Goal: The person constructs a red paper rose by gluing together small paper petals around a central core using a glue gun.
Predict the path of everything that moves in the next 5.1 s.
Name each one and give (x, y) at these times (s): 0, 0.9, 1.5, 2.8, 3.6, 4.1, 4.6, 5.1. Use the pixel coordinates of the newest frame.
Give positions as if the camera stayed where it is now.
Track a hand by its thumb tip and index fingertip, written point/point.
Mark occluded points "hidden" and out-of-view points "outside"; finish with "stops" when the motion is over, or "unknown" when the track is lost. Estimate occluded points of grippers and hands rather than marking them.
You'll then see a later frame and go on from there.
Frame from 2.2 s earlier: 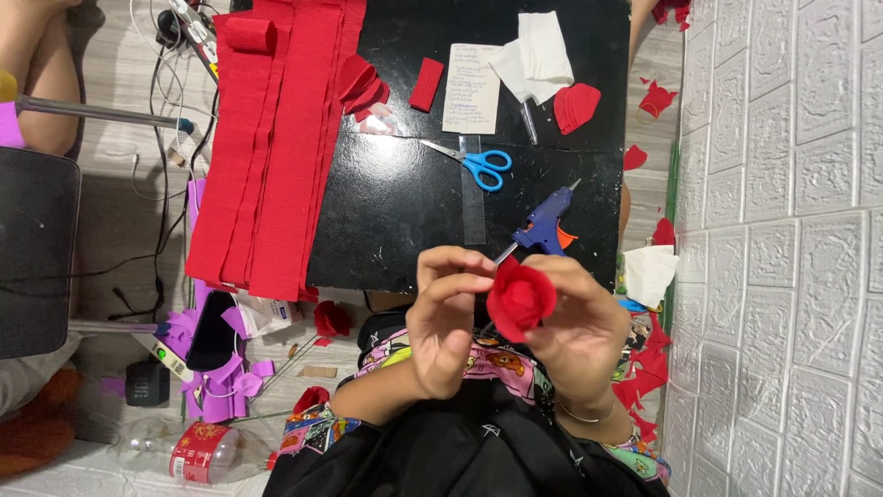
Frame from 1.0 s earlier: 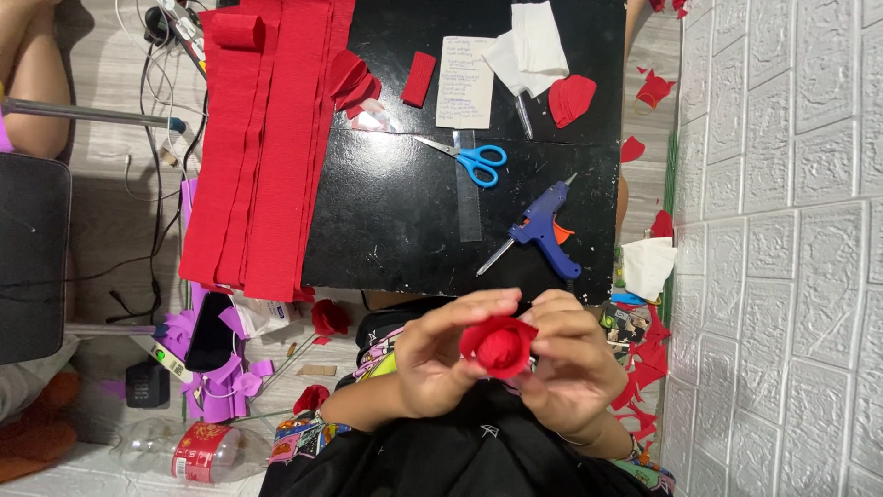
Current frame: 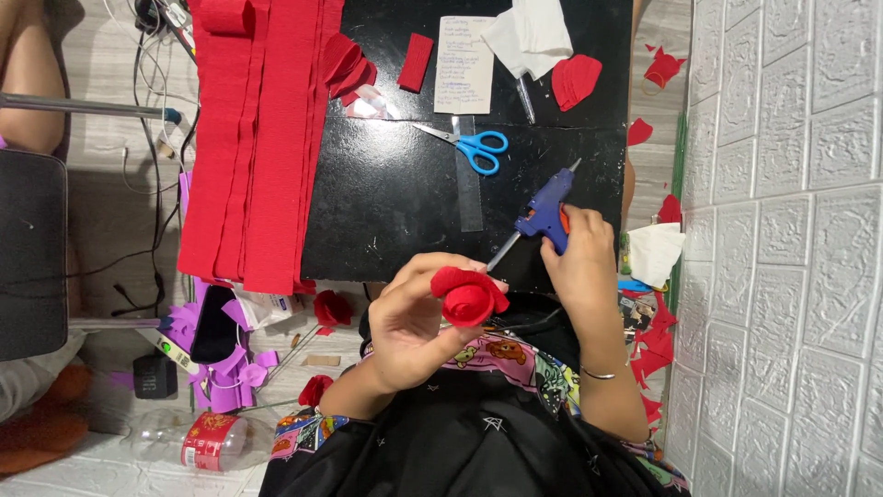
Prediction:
red paper rose: (468, 297) (470, 322) (471, 326) (463, 325) (453, 333) (473, 348) stops
blue glue gun: (546, 206) (561, 409) (560, 406) (552, 408) (551, 201) (544, 207) stops
left hand: (486, 333)/(467, 273) (475, 343)/(456, 297) (483, 346)/(461, 301) (475, 338)/(445, 304) (472, 359)/(444, 315) (482, 367)/(458, 324) stops
right hand: (549, 243)/(572, 209) (533, 429)/(545, 393) (528, 417)/(543, 395) (527, 422)/(541, 399) (548, 235)/(570, 210) (509, 372)/(527, 340) (508, 366)/(525, 351) (510, 363)/(524, 351)

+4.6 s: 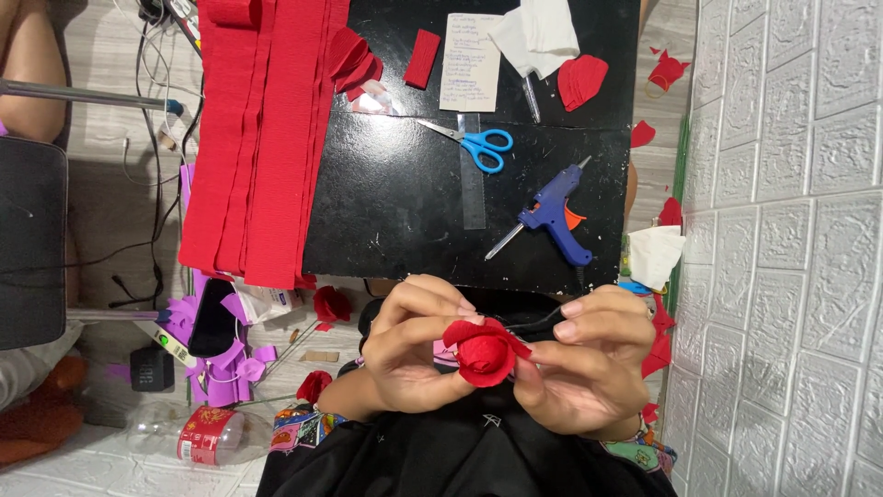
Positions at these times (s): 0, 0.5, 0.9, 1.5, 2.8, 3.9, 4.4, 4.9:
red paper rose: (484, 352) (485, 349) (486, 346) (504, 336) (524, 341) (513, 352) (498, 311) (504, 306)
blue glue gun: (555, 204) (555, 204) (555, 204) (555, 204) (555, 204) (555, 204) (550, 208) (658, 253)
left hand: (486, 372)/(467, 328) (489, 368)/(465, 327) (491, 368)/(466, 328) (507, 357)/(474, 320) (506, 365)/(492, 331) (489, 364)/(496, 326) (490, 341)/(475, 287) (497, 336)/(477, 283)
right hand: (516, 367)/(533, 352) (518, 365)/(531, 352) (518, 364)/(528, 350) (520, 371)/(543, 329) (520, 370)/(559, 329) (518, 368)/(532, 355) (543, 248)/(567, 211) (625, 263)/(638, 247)

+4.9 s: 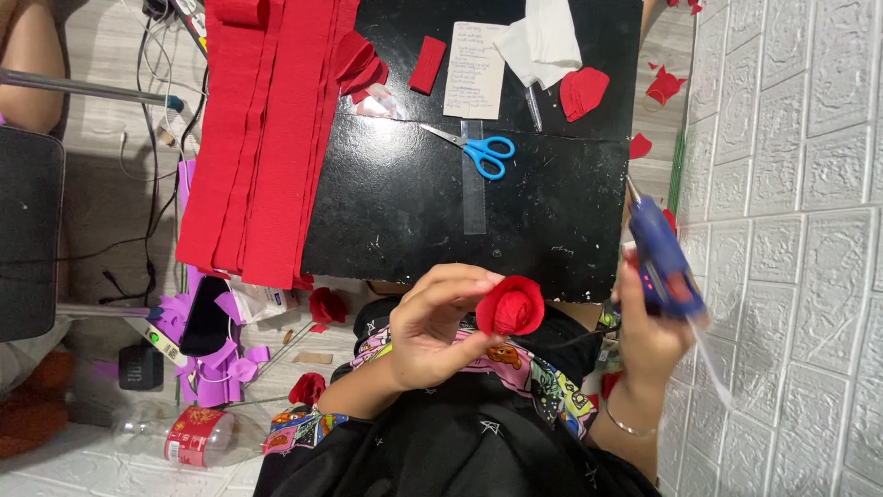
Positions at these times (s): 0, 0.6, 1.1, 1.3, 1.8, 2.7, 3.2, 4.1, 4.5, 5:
red paper rose: (510, 308) (516, 310) (516, 315) (515, 316) (507, 323) (509, 326) (511, 329) (502, 313) (475, 295) (495, 311)
blue glue gun: (661, 260) (589, 408) (578, 405) (577, 406) (561, 420) (564, 420) (566, 420) (671, 397) (563, 227) (554, 216)
left hand: (502, 338)/(485, 285) (499, 332)/(487, 294) (503, 335)/(484, 299) (502, 337)/(482, 305) (486, 339)/(471, 322) (487, 339)/(473, 324) (490, 337)/(474, 326) (490, 334)/(470, 318) (479, 330)/(452, 305) (500, 340)/(474, 316)
right hand: (627, 270)/(640, 254) (548, 419)/(557, 380) (538, 408)/(550, 374) (536, 409)/(551, 376) (515, 413)/(545, 387) (518, 420)/(549, 389) (519, 417)/(548, 398) (631, 422)/(606, 396) (552, 259)/(573, 225) (539, 267)/(577, 221)

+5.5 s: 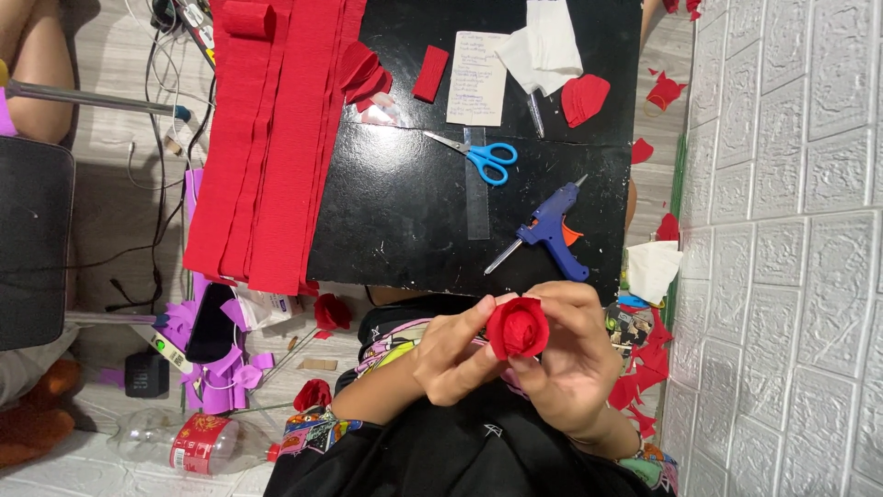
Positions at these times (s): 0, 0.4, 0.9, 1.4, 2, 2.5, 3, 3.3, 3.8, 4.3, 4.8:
red paper rose: (519, 330) (509, 347) (519, 381) (501, 313) (498, 321) (499, 326) (499, 331) (496, 331) (496, 356) (495, 363) (497, 365)
blue glue gun: (552, 221) (552, 221) (552, 221) (552, 221) (559, 220) (609, 425) (573, 420) (576, 429) (575, 440) stops
left hand: (504, 362)/(491, 349) (490, 374)/(485, 325) (492, 399)/(498, 352) (481, 334)/(487, 283) (474, 341)/(489, 286) (478, 342)/(490, 298) (477, 349)/(486, 303) (475, 351)/(481, 297) (493, 367)/(480, 322) (493, 373)/(479, 330) (494, 371)/(480, 332)
right hand: (516, 352)/(537, 303) (512, 368)/(517, 318) (523, 400)/(530, 352) (515, 336)/(523, 281) (559, 259)/(576, 224) (595, 450)/(585, 400) (548, 440)/(545, 395) (550, 449)/(551, 403) (549, 459)/(552, 409) (552, 455)/(558, 413) (553, 458)/(560, 423)

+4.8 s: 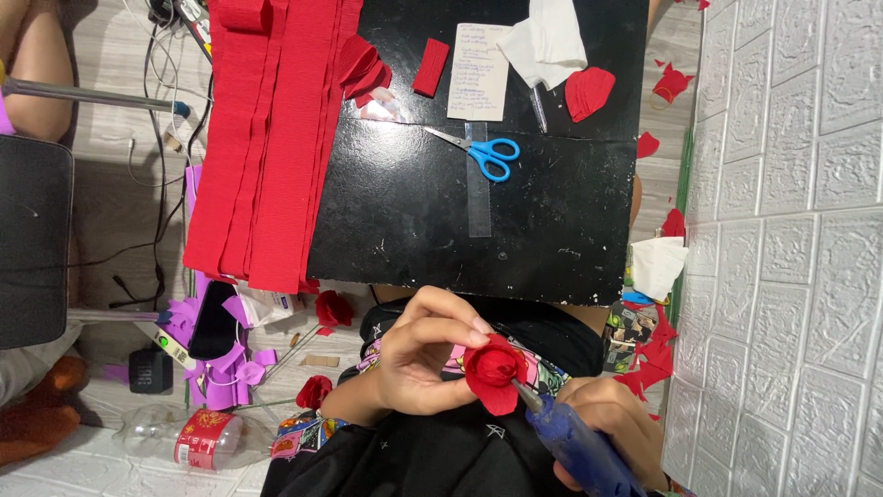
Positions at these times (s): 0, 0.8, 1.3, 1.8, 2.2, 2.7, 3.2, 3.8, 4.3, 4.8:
red paper rose: (495, 371) (492, 367) (512, 385) (514, 388) (516, 386) (514, 381) (491, 357) stops
blue glue gun: (579, 449) (612, 448) (658, 358) (634, 354) (635, 352) (630, 338) (641, 426) (588, 434) stops
left hand: (493, 377)/(478, 338) (484, 376)/(478, 333) (495, 397)/(504, 346) (498, 406)/(508, 351) (502, 401)/(509, 351) (497, 399)/(501, 338) (464, 365)/(485, 320) stops
right hand: (553, 465)/(560, 428) (599, 487)/(591, 419) (549, 406)/(603, 368) (532, 408)/(581, 358) (528, 400)/(585, 365) (534, 401)/(580, 361) (616, 459)/(580, 411) (560, 463)/(562, 418) (560, 459)/(569, 420) (558, 457)/(570, 417)

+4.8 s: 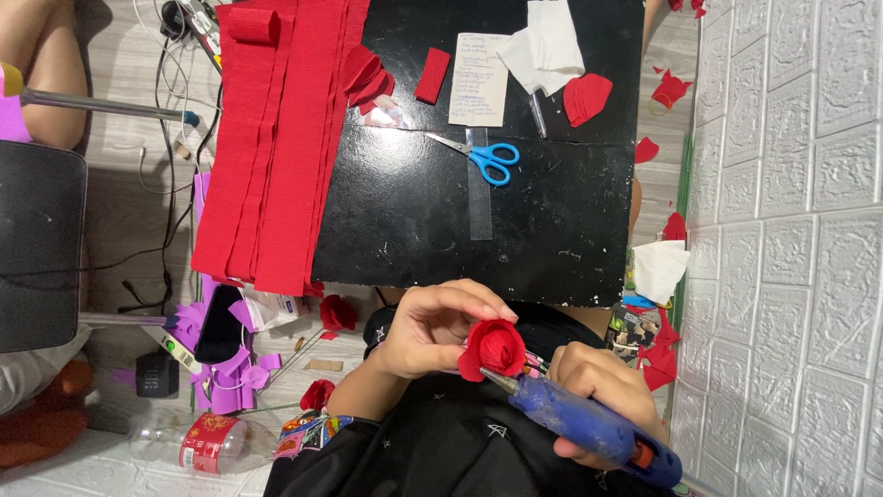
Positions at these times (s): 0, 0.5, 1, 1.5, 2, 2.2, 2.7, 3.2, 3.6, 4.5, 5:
red paper rose: (494, 349) (490, 346) (484, 334) (464, 290) (455, 280) (458, 285) (475, 305) (487, 326) (489, 333) (488, 333) (494, 345)
blue glue gun: (582, 421) (579, 419) (604, 428) (577, 215) (550, 220) stops
left hand: (469, 358)/(490, 315) (469, 357)/(486, 313) (464, 348)/(475, 301) (464, 325)/(459, 267) (452, 316)/(447, 257) (453, 319)/(451, 262) (462, 333)/(461, 282) (469, 347)/(472, 296) (472, 354)/(475, 304) (475, 359)/(472, 307) (482, 368)/(480, 315)
right hand: (557, 450)/(570, 414) (549, 443)/(572, 412) (567, 442)/(580, 410) (561, 252)/(591, 227) unknown

